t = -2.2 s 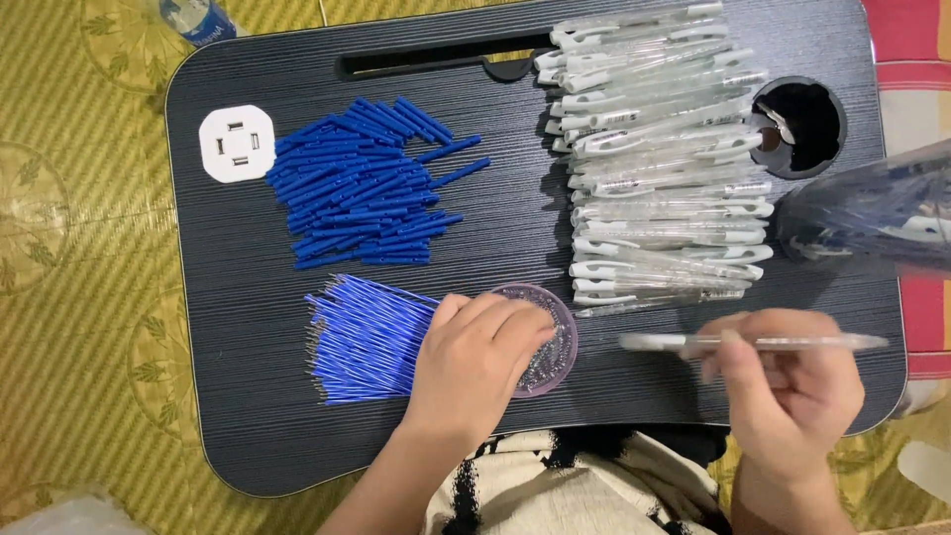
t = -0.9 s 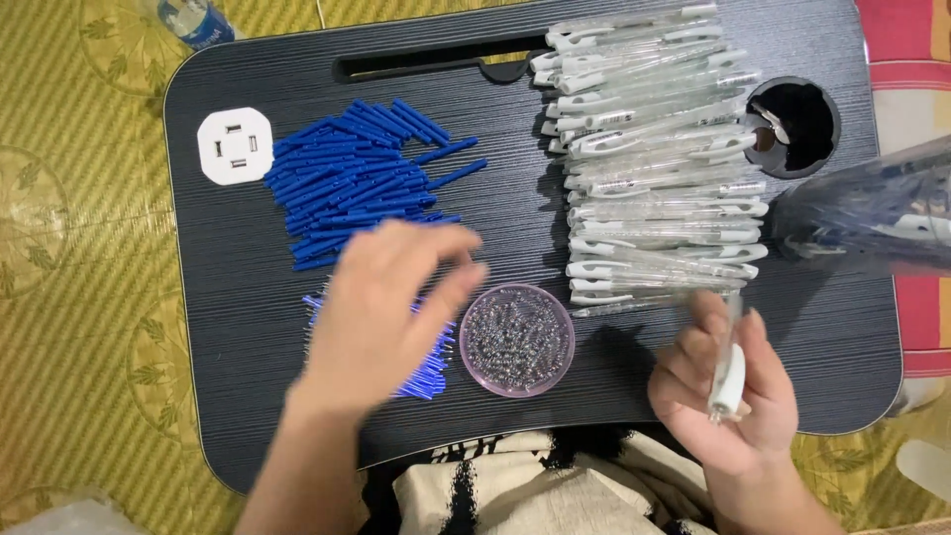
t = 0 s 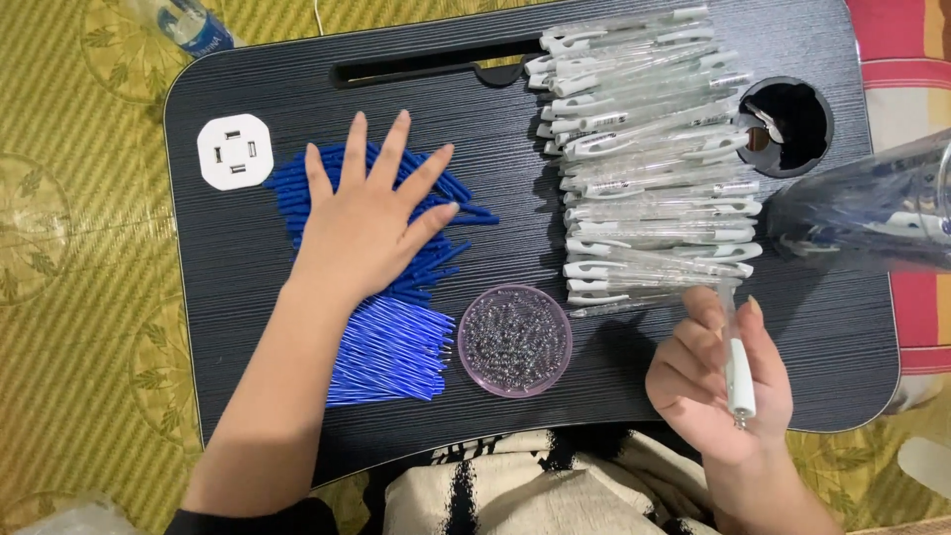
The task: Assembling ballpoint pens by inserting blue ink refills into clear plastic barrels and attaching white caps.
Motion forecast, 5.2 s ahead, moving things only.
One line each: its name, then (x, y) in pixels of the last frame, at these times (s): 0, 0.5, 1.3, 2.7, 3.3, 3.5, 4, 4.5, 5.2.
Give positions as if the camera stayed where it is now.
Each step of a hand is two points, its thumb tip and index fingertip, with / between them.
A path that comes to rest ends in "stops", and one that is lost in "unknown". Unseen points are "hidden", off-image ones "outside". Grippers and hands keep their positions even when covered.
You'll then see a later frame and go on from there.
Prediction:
clear pen barrel with white clip: (737, 360) (754, 387) (679, 358) (628, 344) (610, 343) (610, 344) (591, 361) (596, 360) (583, 367)
thin blue ink refill: hidden hidden hidden hidden (392, 369) (435, 372) (537, 388) (592, 362) (586, 367)
dark blue plastic tube: hidden hidden hidden hidden hidden hidden hidden (459, 380) (479, 384)
left hand: (454, 204)/(445, 149) (478, 226)/(470, 165) (498, 249)/(489, 233) (442, 354)/(438, 340) (388, 380)/(373, 376) (356, 392)/(342, 383) (509, 425)/(489, 413) (438, 376)/(459, 351) (445, 389)/(421, 371)
right hand: (750, 311)/(728, 325) (751, 331)/(736, 349) (673, 330)/(674, 346) (661, 335)/(652, 333) (643, 335)/(633, 344) (643, 334)/(636, 344) (624, 348)/(615, 364) (631, 344)/(618, 352) (612, 353)/(605, 366)

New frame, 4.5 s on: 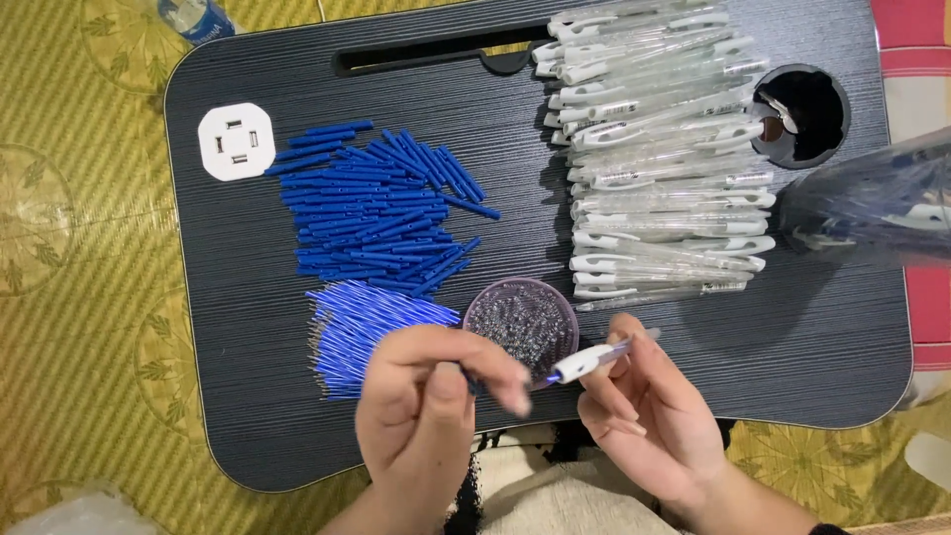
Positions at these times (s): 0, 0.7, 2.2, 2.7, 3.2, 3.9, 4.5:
clear pen barrel with white clip: (605, 354) (592, 361) (823, 396) hidden hidden hidden hidden
thin blue ink refill: (600, 357) (595, 361) (838, 398) hidden hidden hidden hidden
dark blue plastic tube: (467, 374) (486, 378) (689, 382) hidden hidden hidden hidden
clear pen barrel with white clip: (657, 300) (657, 300) (657, 300) (657, 300) (657, 300) (672, 337) (679, 348)
left hand: (445, 370)/(467, 345) (451, 383)/(427, 365) (587, 429)/(610, 385) (607, 474)/(637, 439) (611, 479)/(639, 450) (573, 451)/(594, 422) (536, 368)/(536, 343)
right hand: (641, 338)/(628, 346) (621, 347)/(614, 360) outside/(861, 447) unknown

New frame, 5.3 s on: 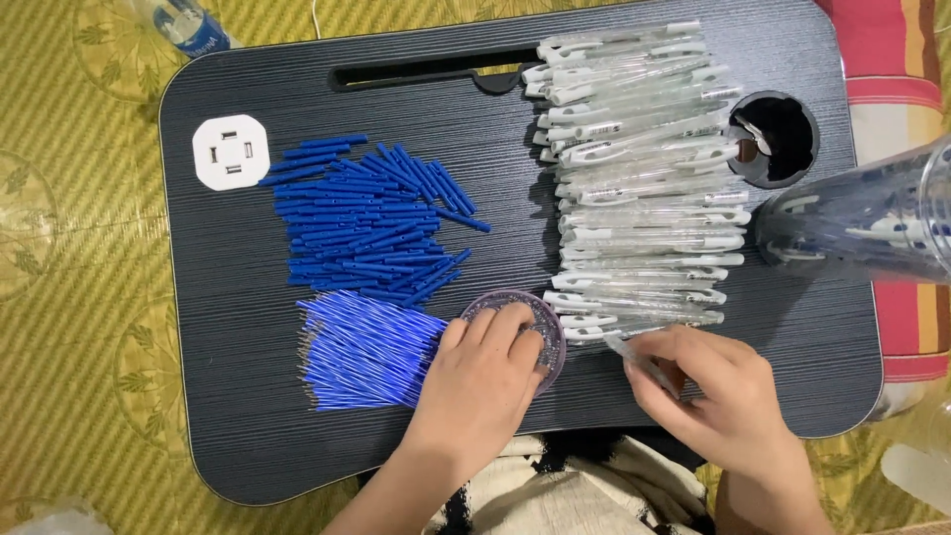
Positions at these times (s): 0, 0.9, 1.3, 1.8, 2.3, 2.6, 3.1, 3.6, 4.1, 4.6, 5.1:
clear pen barrel with white clip: (657, 370) (686, 327) (676, 327) (643, 340) (675, 335) (708, 342) (701, 344) (670, 338) (602, 340) (611, 336) (639, 345)
thin blue ink refill: hidden hidden hidden hidden hidden hidden hidden hidden (433, 376) (513, 363) (642, 345)
left hand: (537, 371)/(532, 348) (540, 384)/(547, 365) (535, 383)/(542, 363) (541, 388)/(541, 370) (478, 336)/(473, 317) (429, 327)/(433, 309) (446, 339)/(447, 329) (443, 340)/(443, 331) (329, 384)/(325, 388) (447, 392)/(433, 374) (462, 261)/(479, 228)
right hand: (636, 372)/(638, 355) (707, 329)/(703, 314) (701, 325)/(694, 315) (671, 331)/(659, 328) (699, 322)/(689, 320) (713, 313)/(708, 322) (707, 318)/(695, 319) (693, 317)/(678, 317) (642, 339)/(625, 328) (648, 338)/(634, 329) (670, 336)/(659, 324)

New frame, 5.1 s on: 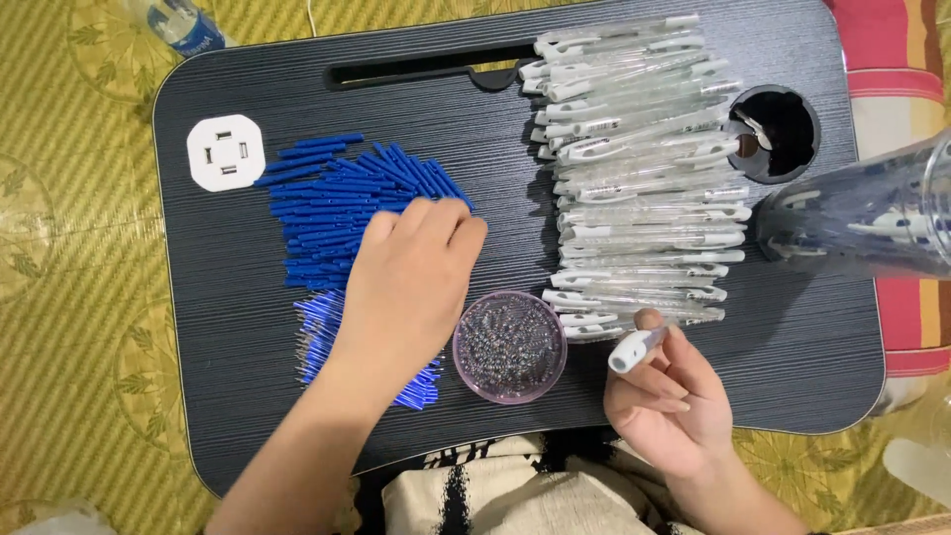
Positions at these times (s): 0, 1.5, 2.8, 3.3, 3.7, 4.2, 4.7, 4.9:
clear pen barrel with white clip: (640, 345) (597, 343) (706, 401) hidden hidden hidden hidden hidden
thin blue ink refill: (643, 343) (602, 343) (712, 402) hidden hidden hidden hidden hidden
dark blue plastic tube: hidden (481, 310) (547, 367) hidden hidden hidden hidden hidden
clear pen barrel with white clip: hidden hidden (636, 324) (636, 324) (636, 324) (639, 327) (658, 334) (657, 337)
left hand: (461, 260)/(477, 226) (464, 310)/(437, 268) (533, 374)/(519, 360) (540, 391)/(543, 353) (529, 382)/(530, 351) (500, 363)/(498, 333) (530, 356)/(529, 340) (542, 368)/(544, 349)
right hand: (672, 334)/(661, 322) (639, 349)/(631, 347) (822, 432)/(812, 422) unknown

